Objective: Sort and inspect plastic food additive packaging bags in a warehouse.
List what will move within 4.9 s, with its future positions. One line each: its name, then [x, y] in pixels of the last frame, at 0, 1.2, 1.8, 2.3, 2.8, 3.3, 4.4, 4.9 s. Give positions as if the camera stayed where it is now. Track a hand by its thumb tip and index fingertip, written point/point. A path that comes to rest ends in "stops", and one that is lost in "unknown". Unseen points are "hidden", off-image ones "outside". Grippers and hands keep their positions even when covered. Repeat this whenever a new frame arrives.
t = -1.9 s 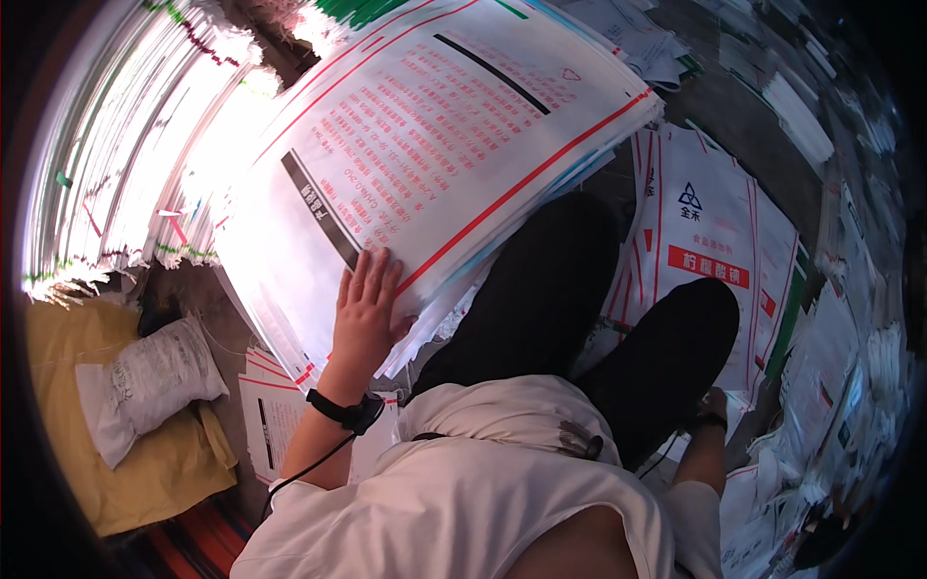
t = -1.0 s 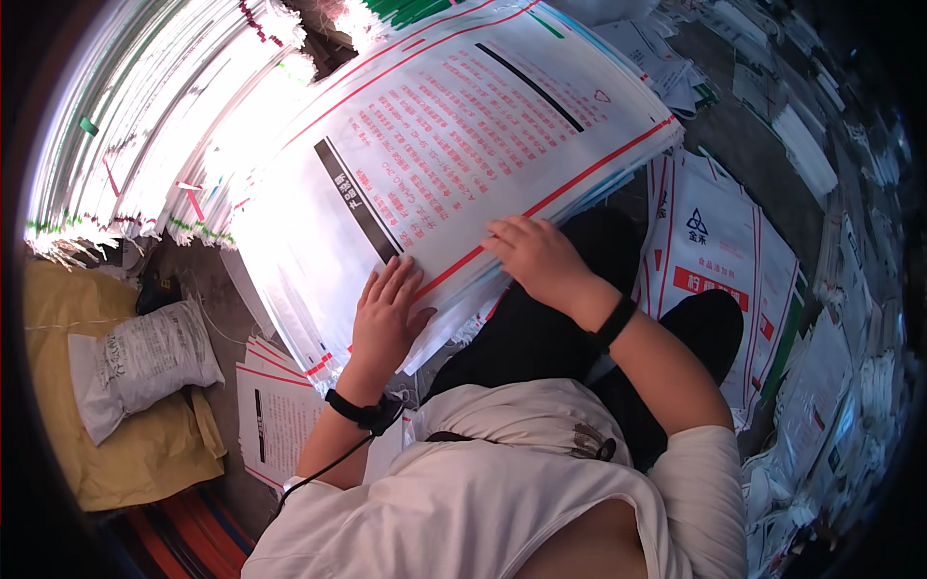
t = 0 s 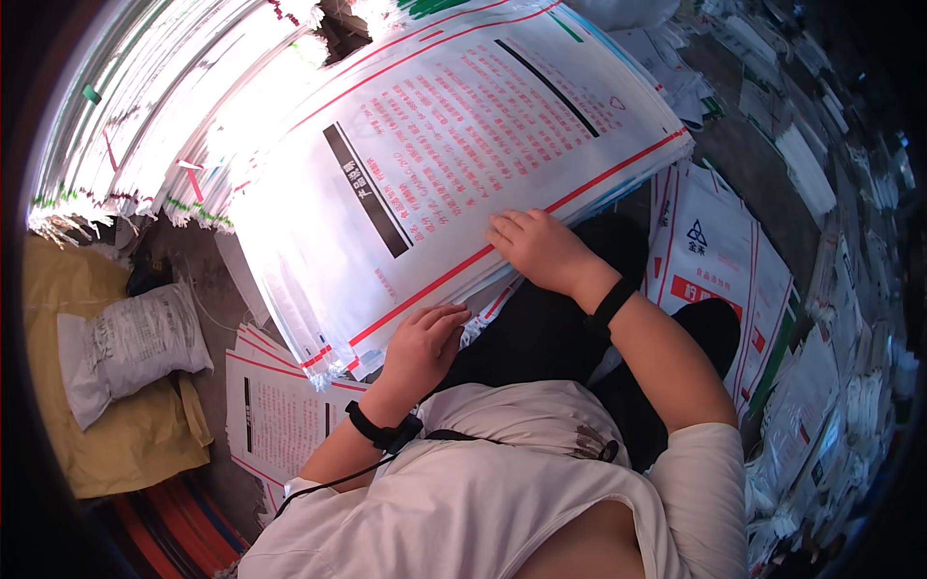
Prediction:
white woven bag with red print: [455, 149] [454, 139] [456, 139] [431, 81] [471, 190] [480, 196] [763, 240] [712, 290]
left hand: [454, 331]/[465, 316] [346, 260]/[337, 257] [308, 267]/[317, 264] [319, 276]/[267, 265] [400, 290]/[401, 279] [368, 282]/[370, 270] [469, 203]/[468, 175] [462, 218]/[466, 192]
right hand: [511, 252]/[496, 235] [521, 229]/[521, 220] [523, 230]/[527, 225] [586, 92]/[572, 79] [553, 283]/[546, 266] [675, 276]/[659, 236] [772, 384]/[771, 387] [706, 399]/[707, 398]

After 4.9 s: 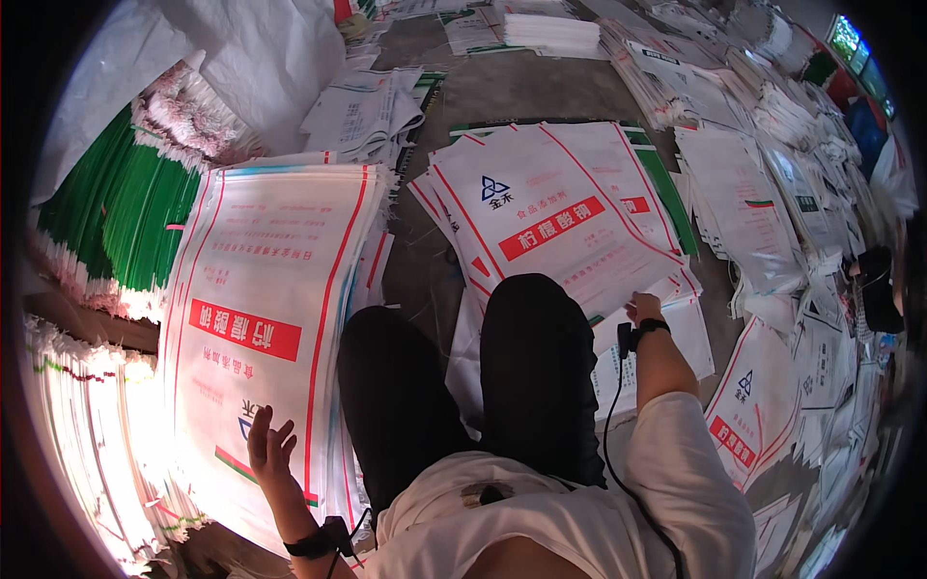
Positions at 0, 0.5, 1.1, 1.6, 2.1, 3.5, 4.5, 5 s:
white woven bag with red print: [245, 333] [245, 333] [245, 333] [245, 333] [257, 346] [278, 362] [284, 361] [277, 288]
left hand: [270, 435]/[262, 413] [272, 446]/[262, 424] [277, 534]/[266, 523] [279, 539]/[271, 529] [284, 528]/[271, 521] [263, 531]/[262, 524] [253, 534]/[263, 532] [249, 520]/[253, 503]
right hand: [637, 289]/[637, 287] [597, 258]/[595, 252] [342, 371]/[327, 361] [342, 450]/[326, 443] [362, 445]/[346, 439] [338, 405]/[315, 402] [335, 433]/[308, 434] [313, 326]/[313, 327]

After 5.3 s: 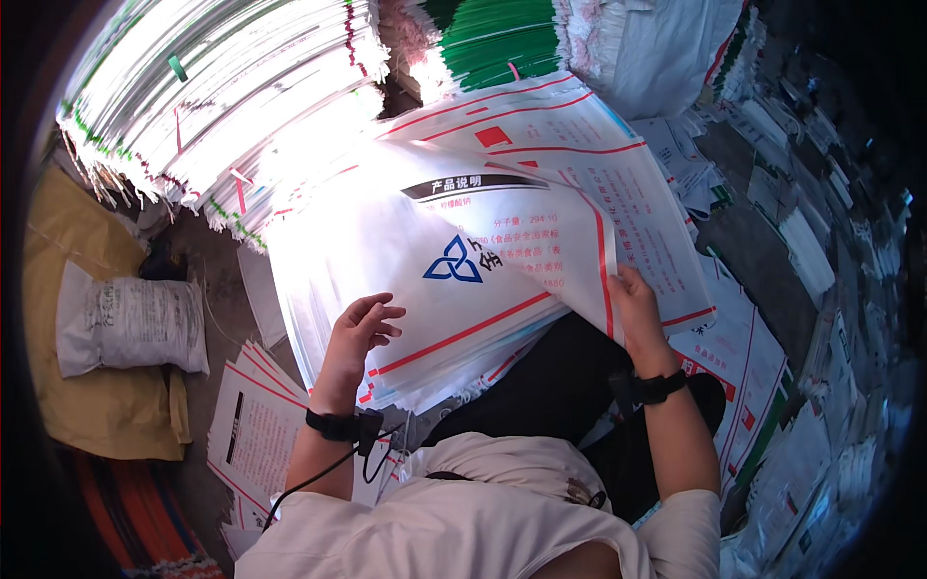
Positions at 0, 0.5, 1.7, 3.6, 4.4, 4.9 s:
white woven bag with red print: [529, 195] [498, 216] [550, 266] [485, 215] [469, 249] [459, 243]
left hand: [379, 305]/[389, 298] [450, 308]/[445, 264] [442, 226]/[419, 172] [354, 309]/[360, 305] [361, 351]/[381, 343] [351, 365]/[380, 354]
right hand: [609, 278]/[602, 271] [643, 346]/[636, 337] [676, 342]/[676, 329] [604, 309]/[605, 283] [458, 415]/[447, 372] [428, 415]/[409, 375]

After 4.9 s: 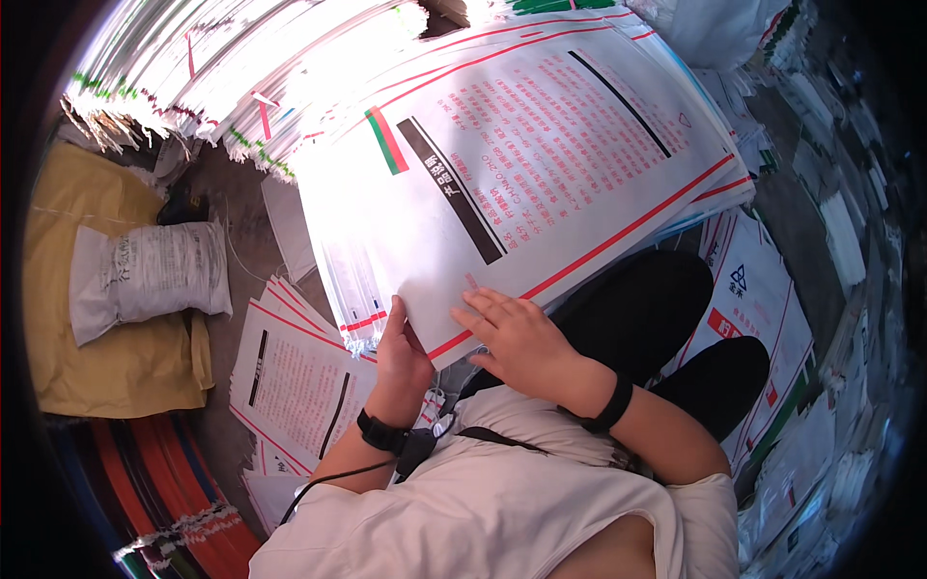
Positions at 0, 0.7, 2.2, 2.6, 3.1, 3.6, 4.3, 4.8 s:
white woven bag with red print: [524, 166] [537, 158] [574, 163] [578, 163] [579, 162] [581, 164] [577, 164] [540, 170]
left hand: [392, 299]/[424, 287] [426, 275]/[454, 255] [526, 277]/[522, 228] [540, 277]/[529, 222] [547, 276]/[536, 220] [554, 291]/[539, 225] [418, 256]/[372, 198] [468, 302]/[496, 273]
right hand: [479, 358]/[462, 312] [465, 358]/[472, 272] [541, 314]/[554, 259] [550, 307]/[559, 257] [552, 304]/[558, 257] [557, 299]/[567, 289] [579, 270]/[593, 260] [568, 276]/[578, 264]

